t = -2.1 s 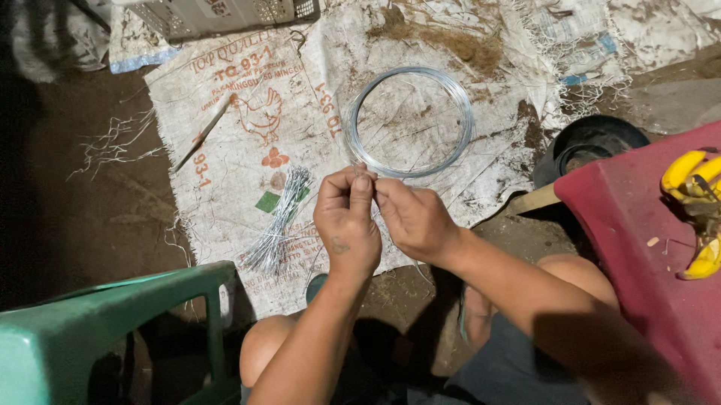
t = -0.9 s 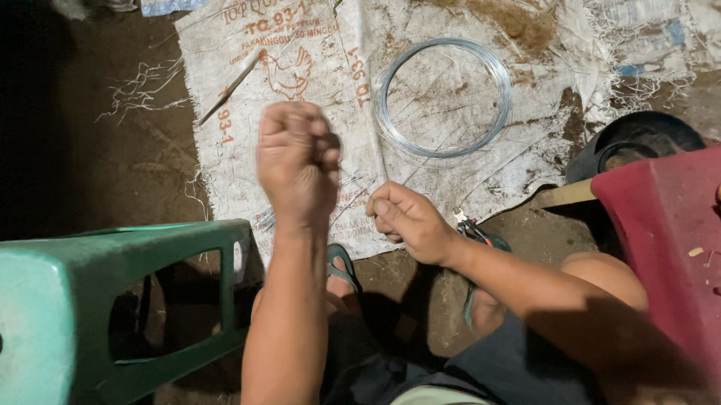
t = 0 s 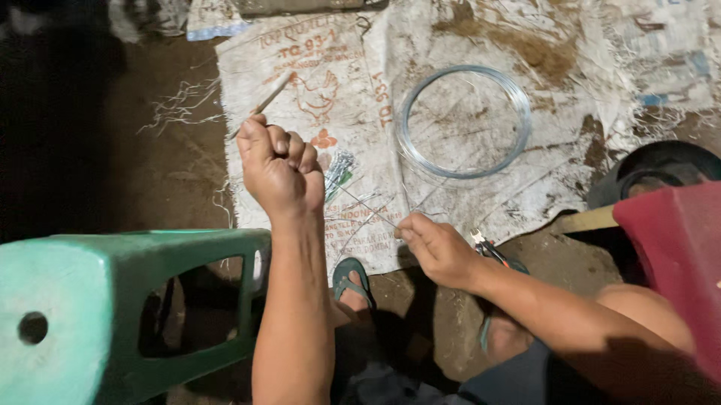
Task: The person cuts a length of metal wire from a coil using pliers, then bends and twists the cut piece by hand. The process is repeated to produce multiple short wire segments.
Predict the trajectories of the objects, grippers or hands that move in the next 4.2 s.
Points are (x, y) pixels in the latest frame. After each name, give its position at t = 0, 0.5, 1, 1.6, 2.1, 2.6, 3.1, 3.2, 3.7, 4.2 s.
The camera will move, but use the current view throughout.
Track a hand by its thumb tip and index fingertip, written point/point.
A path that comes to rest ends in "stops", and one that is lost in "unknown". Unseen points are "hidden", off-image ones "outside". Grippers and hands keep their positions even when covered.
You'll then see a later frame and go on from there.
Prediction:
thin length of metal wire: (356, 199) (346, 208) (336, 206) (431, 205) (442, 195) (441, 195) (446, 204) (446, 205) (448, 205) (430, 195)
left hand: (242, 124)/(259, 121) (211, 126)/(227, 123) (180, 138)/(195, 133) (252, 129)/(226, 158) (424, 204)/(436, 200) (435, 203)/(432, 199) (443, 205)/(440, 201) (440, 208)/(435, 204) (443, 208)/(440, 213) (415, 171)/(418, 171)
right hand: (406, 234)/(401, 232) (406, 242)/(399, 247) (417, 242)/(416, 250) (440, 208)/(440, 209) (448, 204)/(447, 206) (456, 205)/(450, 190) (455, 207)/(453, 201) (453, 206)/(453, 201) (460, 201)/(459, 196) (463, 206)/(469, 185)

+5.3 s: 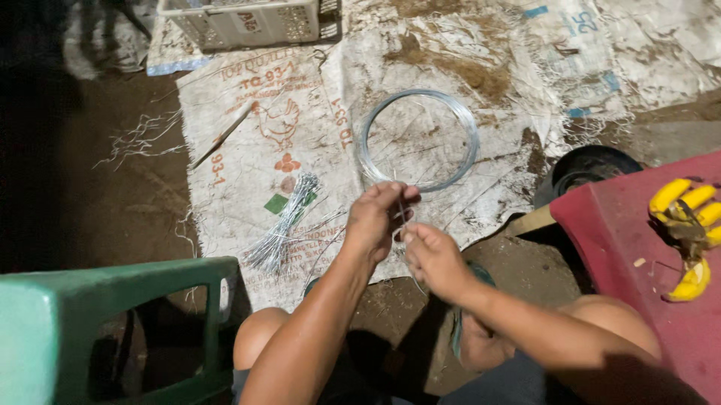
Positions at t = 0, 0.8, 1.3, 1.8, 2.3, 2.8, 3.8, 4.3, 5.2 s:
thin length of metal wire: (402, 219) (366, 235) (370, 235) (418, 215) (434, 205) (427, 206) (351, 223) (335, 231) (320, 228)
left hand: (397, 184)/(402, 187) (332, 143)/(338, 142) (341, 149)/(349, 148) (414, 206)/(421, 207) (421, 212)/(428, 211) (418, 207)/(420, 212) (288, 156)/(292, 157) (239, 152)/(247, 159) (181, 173)/(194, 181)
right hand: (408, 239)/(400, 244) (392, 312)/(387, 312) (388, 312)/(386, 314) (451, 205)/(451, 183) (445, 199)/(445, 191) (440, 200)/(440, 194) (375, 247)/(370, 252) (377, 260)/(359, 259) (399, 256)/(392, 257)

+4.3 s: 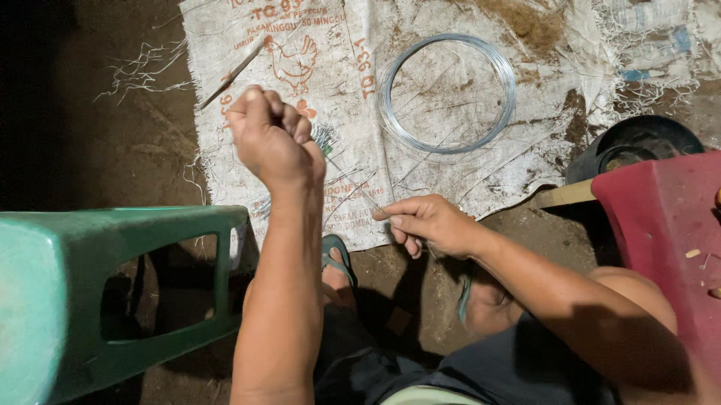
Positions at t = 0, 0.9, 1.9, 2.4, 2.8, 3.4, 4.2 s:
thin length of metal wire: (351, 187) (336, 182) (348, 165) (428, 182) (437, 186) (442, 184) (413, 145)
left hand: (247, 89)/(256, 98) (183, 111)/(197, 121) (165, 102)/(174, 92) (404, 178)/(407, 145) (419, 194)/(425, 189) (432, 193)/(433, 188) (407, 145)/(405, 147)
right hand: (394, 220)/(375, 217) (418, 217)/(409, 218) (437, 191)/(433, 197) (438, 181)/(435, 185) (443, 187)/(444, 192) (447, 186)/(445, 189) (479, 197)/(492, 193)

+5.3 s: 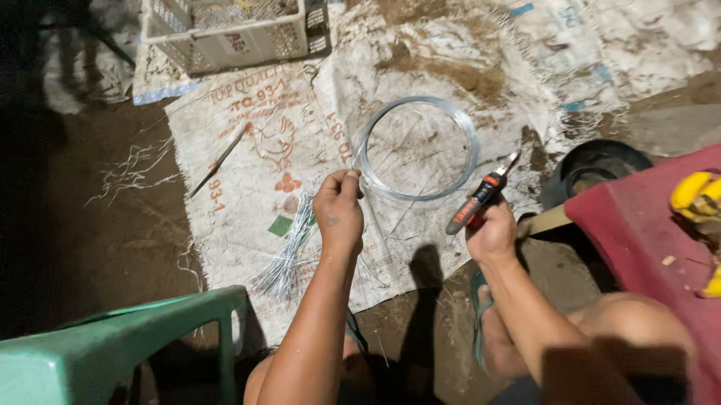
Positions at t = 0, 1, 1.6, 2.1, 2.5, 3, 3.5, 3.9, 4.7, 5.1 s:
thin length of metal wire: (357, 166) (371, 179) (372, 178) (371, 179) (371, 178) (371, 178) (371, 178) (372, 177) (367, 169) (341, 212)
black and orange cutting pliers: (486, 192) (430, 198) (423, 192) (425, 190) (427, 187) (428, 185) (429, 185) (430, 183) (451, 224) (471, 295)
left hand: (352, 174)/(359, 175) (366, 178)/(370, 182) (367, 177)/(370, 182) (368, 179)/(370, 184) (367, 178)/(370, 183) (367, 177)/(369, 181) (368, 176)/(369, 180) (368, 177)/(369, 181) (355, 174)/(357, 174) (303, 162)/(310, 162)
right hand: (482, 206)/(477, 192) (430, 228)/(410, 205) (421, 222)/(408, 208) (423, 218)/(414, 205) (423, 217)/(415, 201) (428, 214)/(418, 199) (429, 214)/(418, 198) (429, 213)/(420, 200) (450, 237)/(461, 234) (467, 245)/(480, 236)

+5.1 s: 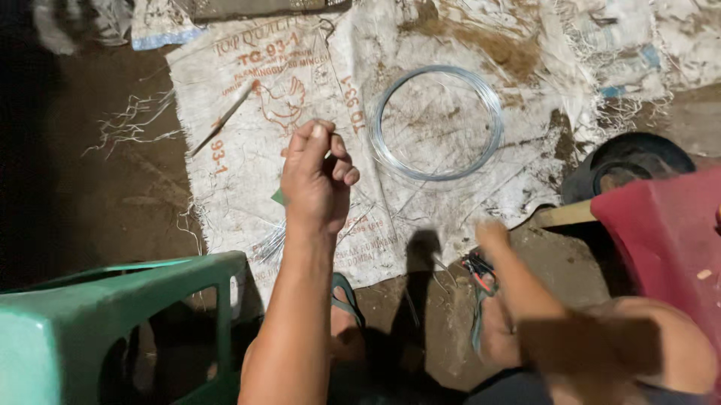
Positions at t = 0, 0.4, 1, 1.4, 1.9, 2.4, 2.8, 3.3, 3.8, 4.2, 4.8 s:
thin length of metal wire: (358, 189) (398, 175) (390, 214) (369, 230) (343, 244) (350, 254) (360, 232) (373, 223) (443, 163) (436, 188) (427, 187)
left hand: (320, 130)/(328, 130) (373, 140)/(383, 137) (349, 163)/(355, 169) (286, 158)/(300, 162) (254, 153)/(265, 156) (264, 148)/(272, 151) (302, 139)/(316, 134) (341, 153)/(343, 139) (415, 179)/(420, 172) (423, 186)/(424, 175) (415, 193)/(420, 170)
right hand: (481, 228)/(496, 219) (401, 193)/(399, 201) (395, 223)/(390, 232) (382, 246)/(373, 256) (372, 282)/(362, 286) (382, 283)/(375, 295) (388, 276)/(383, 286) (374, 274)/(366, 274) (483, 159)/(465, 145) (478, 170)/(471, 164) (445, 185)/(441, 177)

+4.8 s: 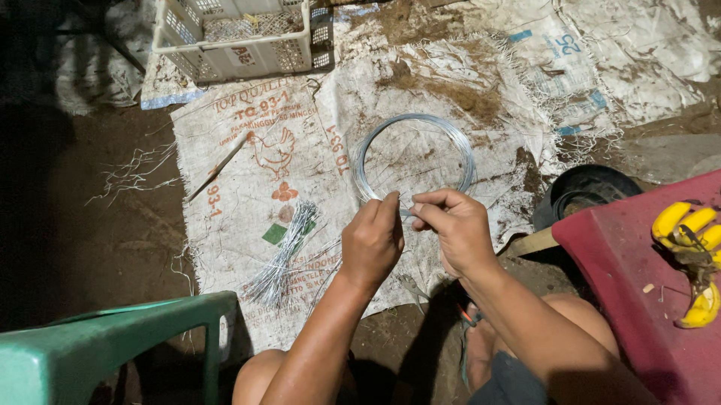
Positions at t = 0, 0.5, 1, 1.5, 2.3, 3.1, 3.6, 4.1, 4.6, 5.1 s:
thin length of metal wire: (404, 209) (410, 218) (414, 227) (424, 228) (425, 217) (406, 214) (419, 222) (415, 218) (404, 219) (406, 232)
left hand: (394, 214)/(397, 193) (394, 230)/(402, 217) (401, 231)/(409, 221) (410, 236)/(418, 228) (418, 230)/(426, 225) (400, 221)/(409, 218) (415, 229)/(422, 229) (411, 226)/(410, 218) (400, 225)/(398, 217) (402, 244)/(398, 241)
right hand: (420, 208)/(417, 201) (431, 235)/(413, 205) (428, 255)/(422, 217) (447, 219)/(430, 209) (441, 203)/(436, 210) (427, 218)/(423, 221) (432, 219)/(427, 183) (425, 217)/(420, 212) (413, 224)/(410, 216) (431, 235)/(414, 230)

